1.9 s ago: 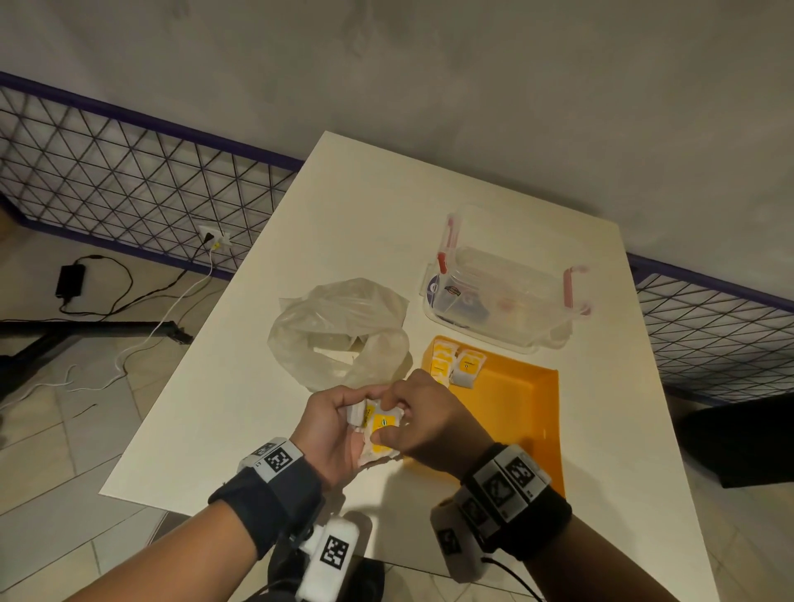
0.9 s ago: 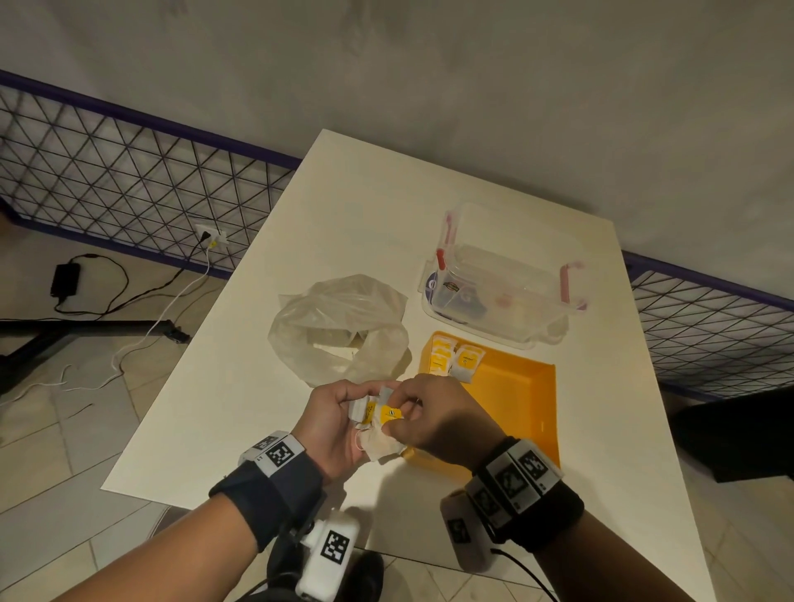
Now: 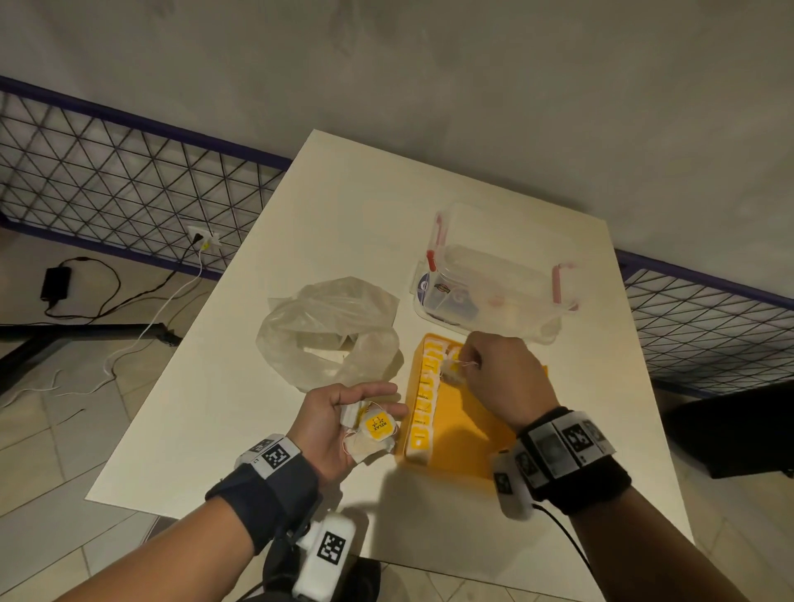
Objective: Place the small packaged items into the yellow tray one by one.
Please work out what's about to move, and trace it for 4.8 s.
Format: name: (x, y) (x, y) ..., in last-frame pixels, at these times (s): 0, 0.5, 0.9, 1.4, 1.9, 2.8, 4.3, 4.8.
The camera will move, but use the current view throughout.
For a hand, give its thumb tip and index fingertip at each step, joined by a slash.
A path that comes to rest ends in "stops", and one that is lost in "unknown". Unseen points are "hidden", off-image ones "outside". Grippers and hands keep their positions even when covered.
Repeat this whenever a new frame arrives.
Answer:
white tea bag with yellow tag: (453, 369) (456, 418) (451, 384) hidden hidden (452, 373) stops
white tea bag with yellow tag: (378, 426) (377, 423) (373, 424) (378, 415) (382, 403) (468, 381) (450, 385) (450, 385)
white tea bag with yellow tag: (365, 446) (364, 444) (360, 444) (375, 438) (386, 432) (371, 450) (379, 436) (417, 396)
right hand: (472, 363)/(463, 361) (467, 404)/(463, 404) (469, 370)/(460, 377) (391, 389)/(415, 401) (389, 403)/(401, 403) (489, 369)/(473, 368) (389, 476)/(376, 436) (435, 390)/(425, 393)

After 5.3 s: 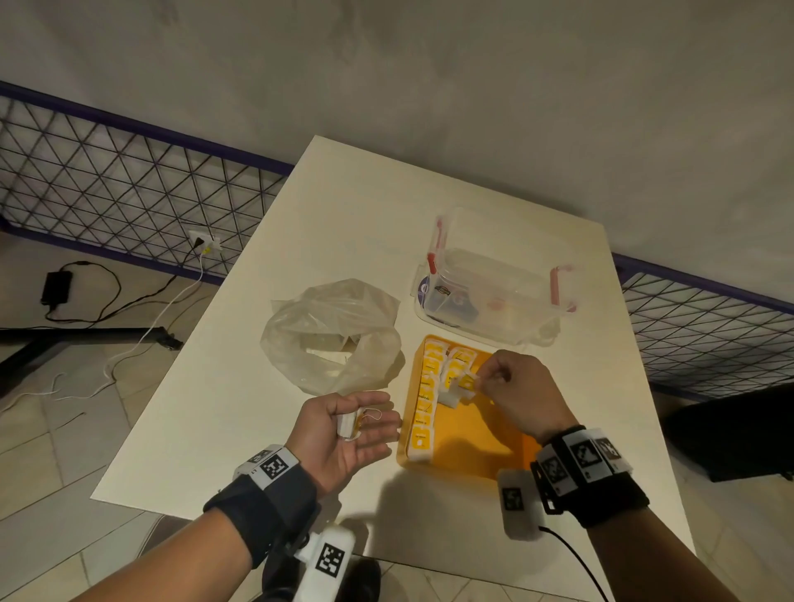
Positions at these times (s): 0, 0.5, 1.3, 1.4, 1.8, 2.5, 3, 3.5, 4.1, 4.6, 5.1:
white tea bag with yellow tag: (464, 385) (451, 418) (450, 401) (450, 400) hidden hidden hidden (449, 399) stops
white tea bag with yellow tag: (349, 423) (349, 427) (345, 428) (346, 428) (351, 419) (367, 399) (438, 398) (459, 430) (453, 418) stops
left hand: (356, 407)/(383, 402) (355, 410)/(383, 406) (354, 411)/(383, 407) (355, 410)/(384, 407) (352, 404)/(386, 382) (369, 408)/(382, 394) (362, 411)/(366, 402) (319, 377)/(333, 373) (318, 357)/(328, 354) (320, 365)/(332, 357) (319, 374)/(332, 358)
right hand: (484, 381)/(481, 385) (463, 409)/(462, 408) (464, 390)/(458, 386) (464, 390)/(463, 388) (386, 406)/(380, 407) (372, 406)/(369, 401) (433, 380)/(435, 384) (472, 419)/(466, 421) (458, 409)/(465, 402) (464, 402)/(466, 394) (453, 422)/(465, 412)

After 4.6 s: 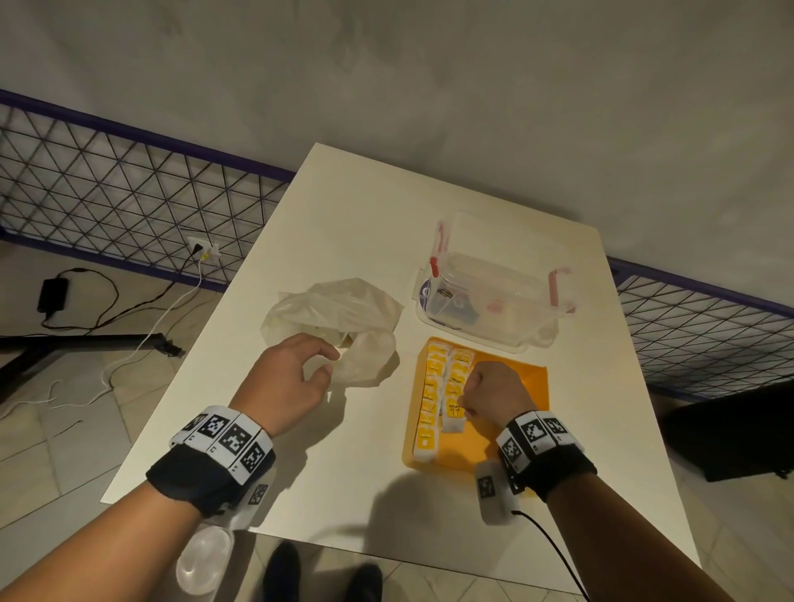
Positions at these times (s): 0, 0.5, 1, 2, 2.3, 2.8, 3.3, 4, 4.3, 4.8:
translucent plastic bag: (333, 329) (333, 329) (333, 329) (334, 330) (318, 337) (324, 353) (320, 354) (306, 323) (327, 331) (312, 306)
bunch of yellow-tagged tea bags: hidden hidden hidden hidden hidden hidden hidden (334, 328) (321, 327) (344, 306)
left hand: (327, 367)/(339, 359) (327, 376)/(338, 360) (328, 378)/(339, 361) (340, 378)/(352, 357) (337, 375)/(339, 359) (350, 374)/(349, 381) (347, 364)/(342, 365) (324, 333)/(349, 312) (320, 323)/(329, 293) (339, 289)/(356, 276)
right hand: (468, 402)/(469, 395) (457, 422)/(469, 412) (460, 411)/(467, 413) (388, 366)/(412, 343) (368, 360)/(361, 322) (360, 373)/(336, 370) (366, 357)/(346, 346) (374, 318)/(371, 305) (378, 329)/(378, 314) (338, 336)/(356, 264)

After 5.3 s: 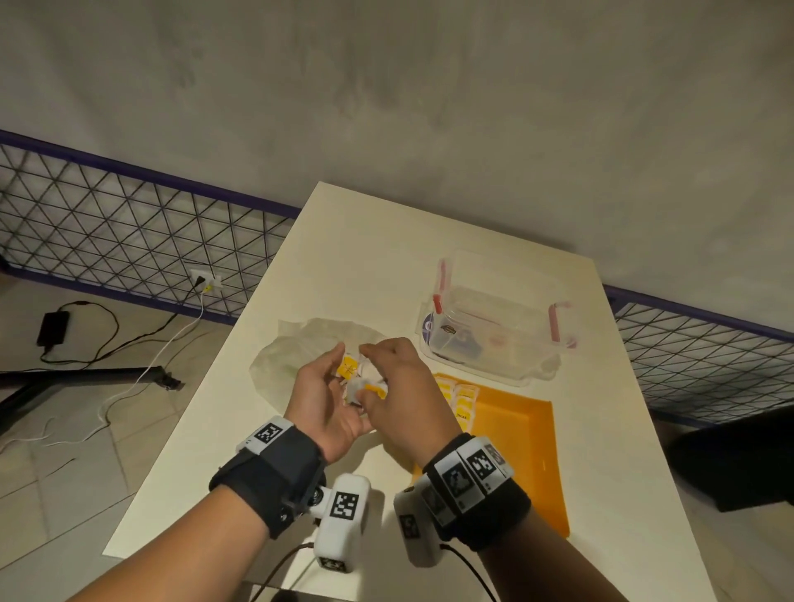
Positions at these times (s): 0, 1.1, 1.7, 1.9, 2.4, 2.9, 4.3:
bunch of yellow-tagged tea bags: (359, 379) (365, 379) (351, 391) (351, 393) (354, 412) (358, 421) (363, 413)
white tea bag with yellow tag: hidden (387, 388) (474, 391) (476, 417) (470, 481) (459, 458) hidden
left hand: (350, 345)/(381, 350) (362, 343)/(395, 356) (348, 355)/(372, 366) (345, 359)/(368, 368) (350, 377)/(376, 385) (351, 388)/(379, 392) (350, 392)/(377, 392)
right hand: (364, 387)/(359, 338) (399, 383)/(395, 377) (492, 378)/(486, 392) (504, 399)/(495, 410) (489, 459)/(477, 465) (476, 437)/(467, 443) (384, 442)/(411, 406)

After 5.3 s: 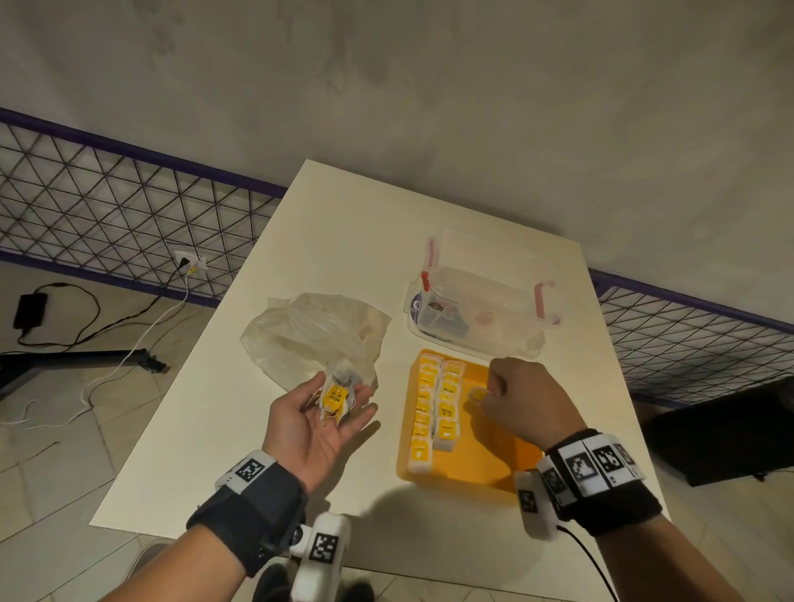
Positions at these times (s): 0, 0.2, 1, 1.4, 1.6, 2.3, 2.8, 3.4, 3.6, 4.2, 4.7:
bunch of yellow-tagged tea bags: (337, 395) (339, 398) (343, 410) (349, 409) (351, 407) (354, 404) (353, 397) (345, 405) (347, 405) (348, 410) (359, 407)
white tea bag with yellow tag: (475, 401) (475, 425) (445, 444) (444, 442) hidden hidden hidden (443, 433) stops
white tea bag with yellow tag: hidden hidden hidden hidden hidden (372, 410) (385, 393) (459, 424) (457, 451) (447, 448) (445, 450)
left hand: (328, 375)/(353, 372) (329, 379)/(353, 376) (336, 388)/(356, 386) (341, 386)/(368, 388) (341, 388)/(372, 387) (349, 387)/(374, 381) (348, 375)/(362, 369) (344, 387)/(351, 378) (354, 390)/(356, 379) (352, 396)/(356, 382) (350, 385)/(368, 380)
right hand: (480, 399)/(501, 398) (486, 425)/(503, 418) (461, 427)/(454, 426) (460, 424)/(463, 417) (419, 401)/(429, 394) (375, 407)/(380, 408) (395, 382)/(389, 378) (473, 405)/(462, 411) (459, 439)/(452, 442) (450, 434)/(446, 432) (447, 411)/(457, 414)

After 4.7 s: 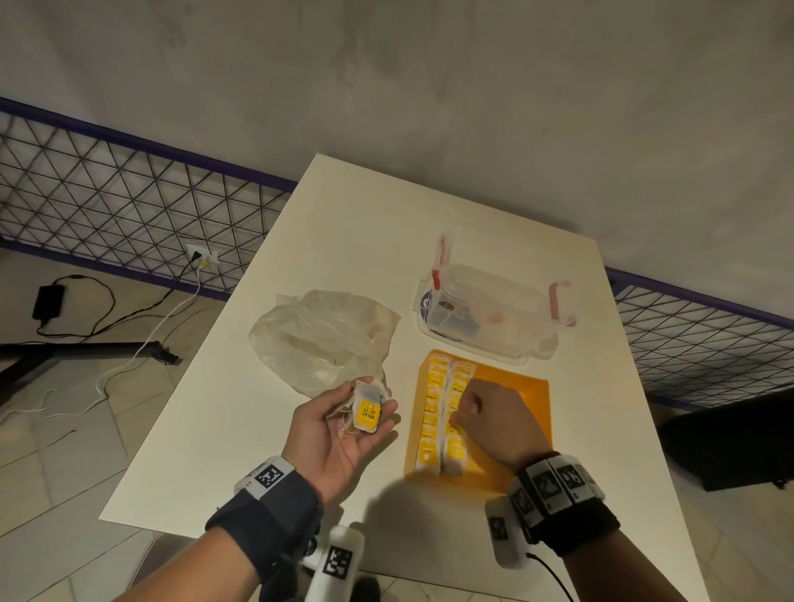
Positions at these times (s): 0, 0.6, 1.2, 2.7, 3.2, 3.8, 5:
bunch of yellow-tagged tea bags: (366, 408) (361, 411) (364, 402) (373, 414) (387, 425) (381, 418) (387, 381)
white tea bag with yellow tag: hidden (371, 392) (439, 378) (456, 469) hidden hidden (457, 470)
white tea bag with yellow tag: hidden hidden hidden hidden hidden (393, 436) (437, 445)
left hand: (357, 386)/(375, 382) (365, 392)/(382, 381) (364, 391)/(378, 374) (375, 399)/(391, 387) (394, 405)/(415, 401) (390, 416)/(409, 414) (388, 370)/(391, 365)
right hand: (456, 414)/(466, 418) (380, 403)/(371, 393) (458, 370)/(448, 365) (454, 458)/(462, 449) (405, 439)/(390, 428) (403, 433)/(391, 432) (447, 418)/(427, 406)

